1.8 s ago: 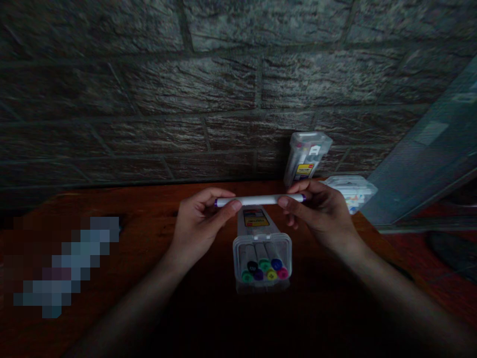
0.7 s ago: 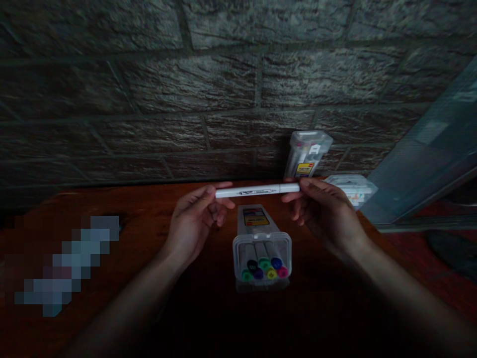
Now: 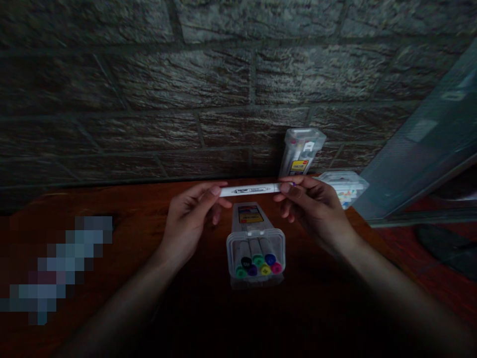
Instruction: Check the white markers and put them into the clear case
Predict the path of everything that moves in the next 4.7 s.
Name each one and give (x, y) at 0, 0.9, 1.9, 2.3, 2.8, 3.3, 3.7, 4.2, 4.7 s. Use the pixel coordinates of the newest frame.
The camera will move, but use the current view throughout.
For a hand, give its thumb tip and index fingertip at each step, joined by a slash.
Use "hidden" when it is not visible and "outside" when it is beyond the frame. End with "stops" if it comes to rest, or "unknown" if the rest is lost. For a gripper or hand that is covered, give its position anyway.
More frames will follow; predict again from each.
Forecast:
white marker with purple ends: (250, 189) (251, 193) (249, 186) (249, 187) (243, 186) (240, 186) (264, 169) (284, 202) (274, 181)
left hand: (223, 188)/(227, 185) (227, 192)/(229, 185) (211, 184)/(223, 180) (208, 185)/(221, 180) (201, 177)/(218, 177) (217, 176)/(223, 166) (269, 145)/(271, 134) (294, 212)/(328, 177) (272, 173)/(289, 157)
right hand: (280, 186)/(279, 184) (275, 191)/(279, 187) (289, 180)/(279, 177) (293, 179)/(280, 176) (287, 182)/(277, 183) (270, 201)/(270, 194) (268, 205)/(265, 195) (275, 206)/(269, 196) (265, 209)/(265, 204)

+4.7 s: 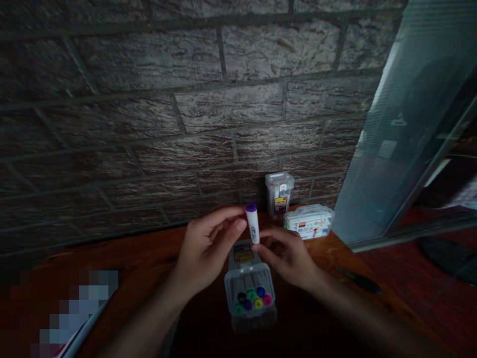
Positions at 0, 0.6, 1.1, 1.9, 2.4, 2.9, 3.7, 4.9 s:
white marker with purple ends: (253, 225) (252, 232) (244, 233) (250, 244) (250, 244) (251, 246) (252, 246) (253, 232)
left hand: (247, 224)/(255, 213) (256, 241)/(266, 225) (241, 231)/(255, 215) (243, 234)/(256, 225) (240, 235)/(257, 224) (242, 236)/(256, 224) (241, 236)/(256, 225) (251, 239)/(252, 211)
right hand: (252, 247)/(252, 242) (251, 238)/(251, 234) (235, 223)/(231, 215) (241, 227)/(236, 215) (241, 226)/(237, 215) (242, 226)/(238, 216) (241, 227)/(237, 216) (242, 225)/(237, 222)

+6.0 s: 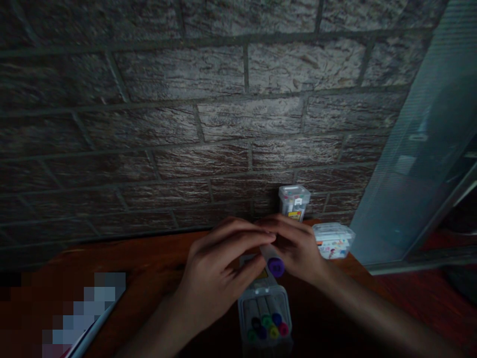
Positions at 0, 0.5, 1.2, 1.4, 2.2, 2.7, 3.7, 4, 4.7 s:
white marker with purple ends: (271, 259) (271, 262) (272, 261) (272, 261) (272, 262) (273, 263) (243, 220) (259, 215) (268, 228)
left hand: (263, 252)/(276, 243) (263, 253)/(278, 245) (263, 252)/(278, 245) (264, 253)/(279, 246) (263, 252)/(280, 245) (264, 254)/(280, 247) (239, 219)/(232, 200) (241, 222)/(238, 206) (253, 237)/(257, 234)
right hand: (258, 243)/(255, 233) (258, 243)/(255, 233) (259, 243)/(256, 233) (259, 243)/(256, 234) (259, 243)/(255, 233) (259, 243)/(254, 232) (260, 240)/(260, 229) (276, 221)/(276, 211) (272, 235)/(269, 222)

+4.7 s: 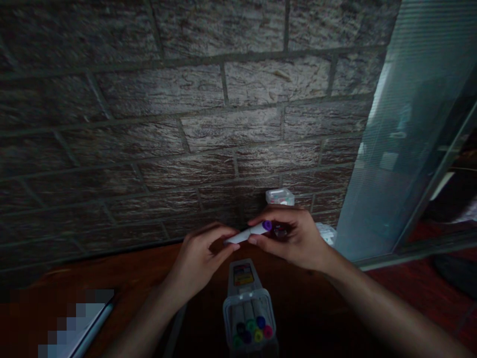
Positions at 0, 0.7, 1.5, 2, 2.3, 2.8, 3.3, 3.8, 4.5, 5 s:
white marker with purple ends: (250, 234) (241, 259) (238, 270) (239, 266) (240, 263) (246, 248) (244, 241) (248, 248) (253, 300) outside
left hand: (238, 243)/(241, 239) (236, 245)/(237, 245) (235, 243)/(234, 242) (233, 243)/(235, 239) (233, 243)/(236, 238) (224, 234)/(222, 231) (219, 229)/(217, 224) (224, 233)/(227, 227) (236, 247)/(241, 243) (241, 256)/(244, 252)
right hand: (250, 240)/(248, 228) (241, 265)/(234, 252) (244, 279)/(235, 269) (244, 277)/(232, 266) (244, 274)/(236, 262) (256, 261)/(248, 250) (260, 254)/(251, 244) (267, 273)/(260, 263) unknown

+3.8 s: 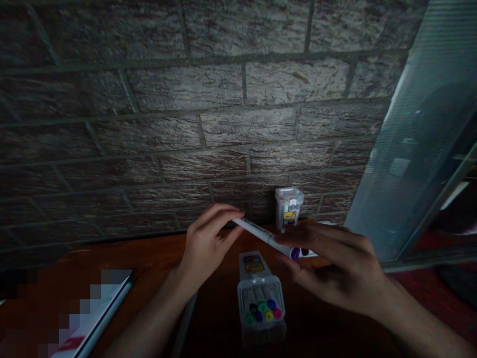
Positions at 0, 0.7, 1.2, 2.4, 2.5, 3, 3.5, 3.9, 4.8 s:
white marker with purple ends: (265, 237) (271, 280) (279, 328) (255, 309) (255, 309) (255, 306) (256, 300) stops
left hand: (241, 223)/(245, 218) (250, 238)/(255, 234) (254, 246)/(257, 243) (257, 253)/(258, 245) (257, 252)/(258, 247) (257, 252)/(258, 247) (257, 253)/(258, 248) (254, 250)/(256, 243) (203, 269)/(212, 270)

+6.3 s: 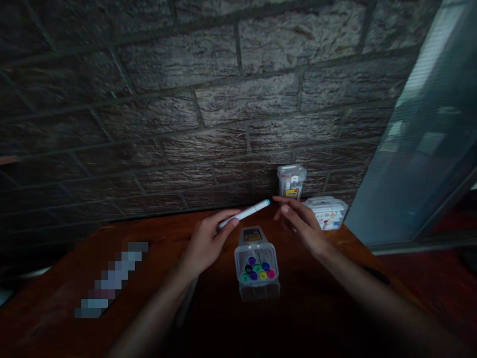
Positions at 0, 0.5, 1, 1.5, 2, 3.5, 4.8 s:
white marker with turquoise ends: (244, 214) (248, 221) (244, 219) (246, 222) stops
left hand: (237, 220)/(242, 213) (234, 228)/(237, 222) (222, 220)/(230, 217) (233, 228)/(234, 220) (230, 226)/(234, 221) (230, 226)/(234, 224) (236, 228)/(236, 226)
right hand: (281, 205)/(272, 199) (267, 219)/(267, 217) (271, 213)/(266, 212) (267, 218)/(263, 216) (266, 222)/(263, 215) (264, 223)/(264, 220) (263, 225)/(264, 220)

